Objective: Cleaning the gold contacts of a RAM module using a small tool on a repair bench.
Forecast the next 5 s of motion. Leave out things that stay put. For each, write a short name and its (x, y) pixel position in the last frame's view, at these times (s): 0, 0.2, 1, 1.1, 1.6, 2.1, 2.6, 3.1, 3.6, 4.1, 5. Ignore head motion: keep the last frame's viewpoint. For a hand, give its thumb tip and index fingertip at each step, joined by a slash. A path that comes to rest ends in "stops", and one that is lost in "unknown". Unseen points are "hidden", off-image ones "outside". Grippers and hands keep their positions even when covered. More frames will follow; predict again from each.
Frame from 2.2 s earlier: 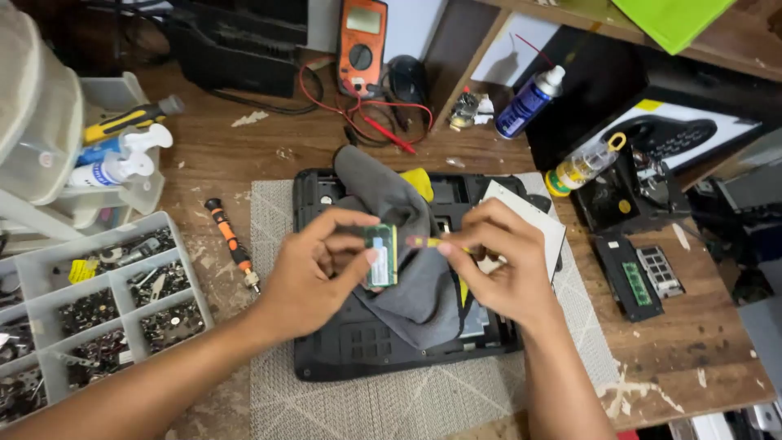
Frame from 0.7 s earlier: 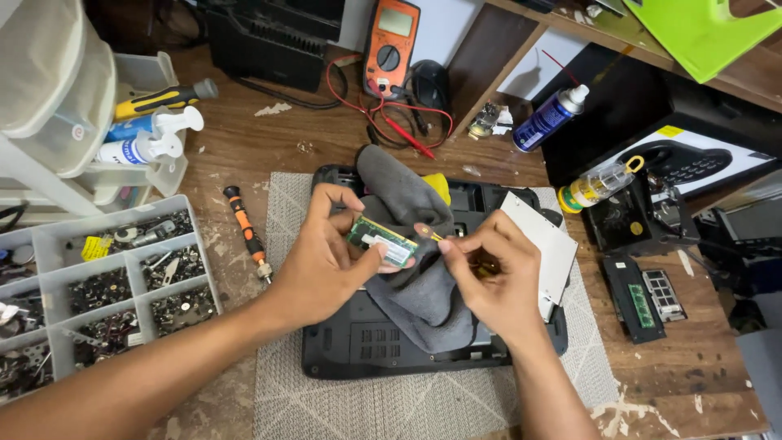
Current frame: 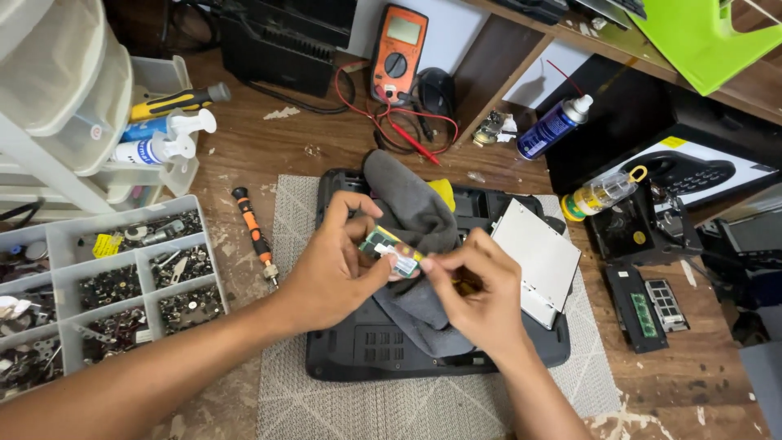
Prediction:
green RAM module with white label: (392, 252) (393, 255) (399, 270) (401, 265) (391, 267) (401, 286) (401, 267) (397, 266) (402, 266) (401, 257) (391, 244)
small yellow-handled brush: (433, 265) (431, 271) (428, 274) (437, 253) (463, 255) (431, 273) (458, 259) (453, 254) (443, 262) (436, 260) (436, 266)
left hand: (393, 261)/(378, 217) (392, 266)/(382, 221) (400, 279)/(403, 222) (400, 278)/(404, 222) (390, 259)/(398, 230) (406, 276)/(419, 215) (401, 263)/(410, 241) (396, 253)/(409, 239) (397, 258)/(407, 244) (403, 257)/(397, 252) (383, 244)/(374, 240)
right hand: (425, 261)/(430, 266) (423, 263)/(426, 268) (421, 263)/(424, 267) (430, 249)/(433, 254) (455, 245)/(460, 246) (421, 263)/(424, 273) (451, 251)/(454, 251) (451, 248)/(446, 245) (432, 260)/(431, 258) (429, 255)/(428, 255) (425, 259)/(426, 263)

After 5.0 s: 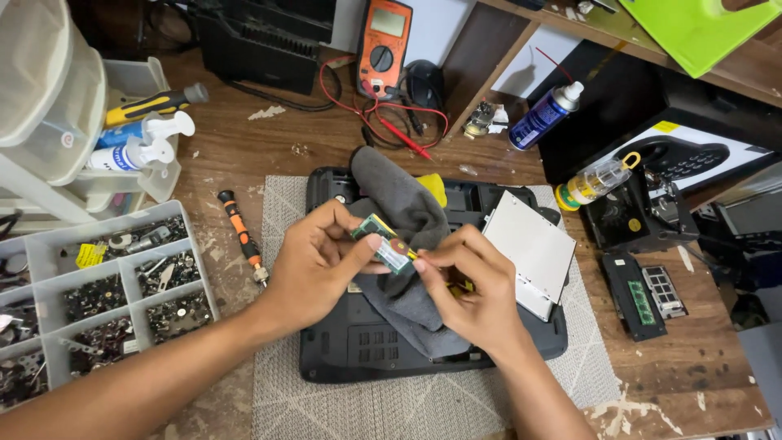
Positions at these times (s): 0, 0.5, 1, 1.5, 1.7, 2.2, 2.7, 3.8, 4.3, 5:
green RAM module with white label: (382, 243) (379, 239) (374, 234) (382, 245) (384, 248) (393, 260) (397, 269) (387, 257) (395, 257) (378, 234)
left hand: (374, 243)/(365, 239) (367, 234)/(360, 233) (360, 232)/(353, 229) (375, 243)/(367, 238) (382, 249)/(376, 241) (399, 263)/(392, 251) (400, 271)/(398, 258) (389, 250)/(396, 223) (390, 261)/(397, 237) (372, 237)/(369, 220)
right hand: (416, 258)/(418, 261) (429, 252)/(429, 257) (428, 251)/(426, 257) (420, 256)/(422, 262) (413, 259)/(415, 266) (416, 259)/(419, 267) (422, 261)/(425, 267) (436, 254)/(437, 254) (427, 254)/(430, 261) (417, 254)/(422, 267)

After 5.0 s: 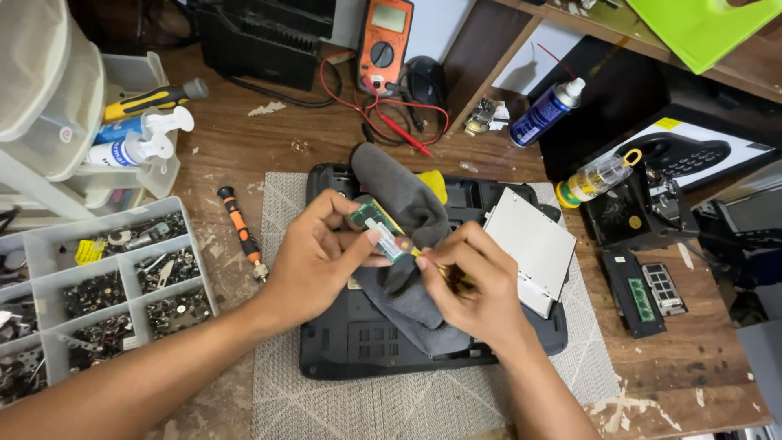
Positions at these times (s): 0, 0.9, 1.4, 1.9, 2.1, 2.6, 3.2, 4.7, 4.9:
green RAM module with white label: (380, 231) (377, 223) (374, 227) (373, 225) (374, 223) (373, 226) (373, 226) (399, 247) (400, 250)
small yellow-handled brush: (431, 262) (423, 273) (434, 261) (436, 263) (417, 273) (415, 279) (430, 264) (408, 268) (409, 270)
left hand: (373, 234)/(371, 217) (370, 232)/(369, 190) (369, 231)/(367, 188) (366, 231)/(365, 184) (365, 231)/(361, 184) (365, 231)/(361, 184) (367, 229)/(364, 183) (375, 252)/(417, 205) (377, 252)/(414, 206)
right hand: (419, 251)/(424, 263) (416, 267)/(424, 281) (425, 253)/(433, 264) (432, 253)/(436, 273) (412, 269)/(420, 285) (407, 276)/(415, 291) (424, 256)/(428, 275) (407, 267)/(403, 273) (406, 264)/(403, 275)

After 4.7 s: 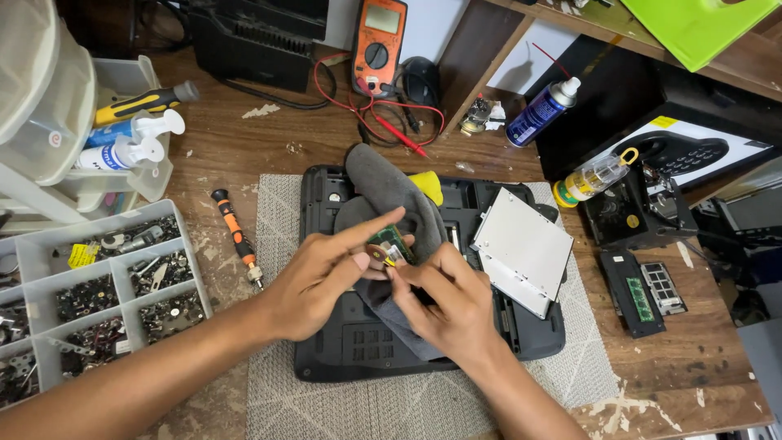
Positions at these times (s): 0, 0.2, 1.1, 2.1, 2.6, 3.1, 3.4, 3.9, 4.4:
green RAM module with white label: (390, 248) (391, 251) (391, 249) (370, 228) (370, 226) (369, 224) (368, 225) (373, 230) (386, 239)
small yellow-handled brush: (401, 269) (402, 270) (433, 254) (426, 262) (437, 255) (443, 258) (433, 254) (452, 242) (441, 254)
left hand: (365, 253)/(408, 205) (368, 253)/(405, 206) (383, 253)/(407, 233) (358, 226)/(378, 216) (355, 225)/(374, 210) (353, 226)/(372, 206) (353, 224)/(372, 205) (358, 227)/(380, 211) (372, 254)/(377, 245)
right hand: (399, 267)/(395, 274) (398, 265)/(395, 276) (423, 246)/(425, 255) (418, 252)/(423, 267) (428, 246)/(434, 264) (435, 250)/(445, 269) (426, 252)/(437, 269) (446, 238)/(454, 253) (432, 243)/(436, 252)

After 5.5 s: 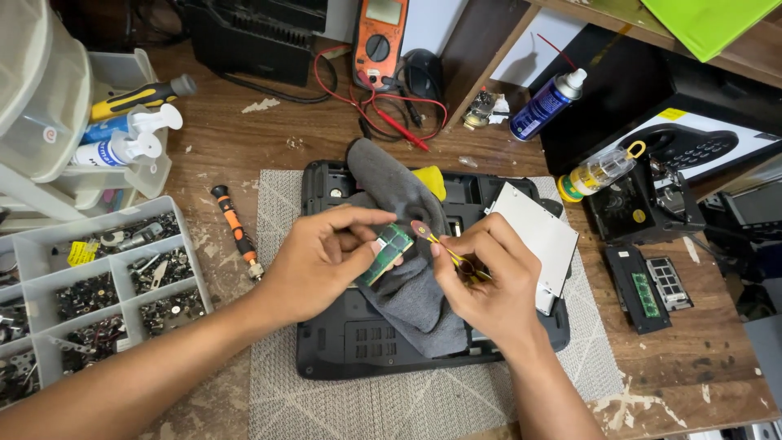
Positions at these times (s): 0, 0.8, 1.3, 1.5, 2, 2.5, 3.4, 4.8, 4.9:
green RAM module with white label: (384, 254) (388, 260) (389, 261) (387, 263) (390, 269) (387, 269) (381, 273) (387, 247) (387, 248)
small yellow-handled brush: (446, 249) (421, 270) (429, 267) (430, 258) (438, 254) (433, 262) (416, 270) (409, 266) (410, 267)
left hand: (378, 251)/(393, 218) (383, 253)/(392, 232) (386, 249)/(396, 228) (385, 249)/(395, 228) (383, 266)/(397, 220) (383, 261)/(392, 219) (385, 272)/(391, 212) (380, 242)/(382, 217) (382, 245)/(384, 221)
right hand: (436, 238)/(440, 247) (412, 262)/(417, 272) (421, 264)/(425, 275) (418, 254)/(427, 268) (425, 248)/(439, 267) (422, 253)/(427, 262) (408, 261)/(413, 277) (402, 260)/(406, 271) (403, 261)/(406, 271)

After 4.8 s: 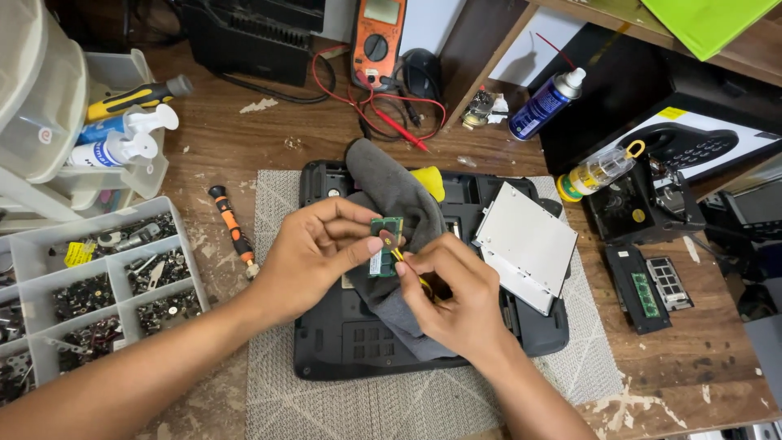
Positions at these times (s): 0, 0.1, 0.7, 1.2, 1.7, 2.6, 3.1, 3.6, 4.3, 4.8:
green RAM module with white label: (385, 247) (385, 248) (381, 254) (377, 257) (370, 263) (369, 246) (365, 258) (377, 259) stops
small yellow-handled brush: (407, 266) (408, 268) (407, 271) (406, 271) (407, 272) (423, 269) (412, 272) (446, 256) (434, 248) (437, 248)
left hand: (378, 243)/(380, 217) (380, 245)/(382, 221) (381, 251)/(378, 235) (381, 249)/(380, 237) (381, 249)/(375, 243) (383, 245)/(386, 226) (387, 260)/(377, 224) (390, 265)/(381, 221) (385, 266)/(374, 229) (385, 260)/(373, 225)
right hand: (400, 261)/(404, 271) (401, 261)/(404, 272) (395, 263)/(402, 278) (398, 265)/(400, 276) (398, 265)/(403, 278) (414, 258)/(417, 271) (405, 265)/(410, 280) (439, 246)/(441, 259) (427, 244)/(424, 255) (429, 239)/(431, 250)

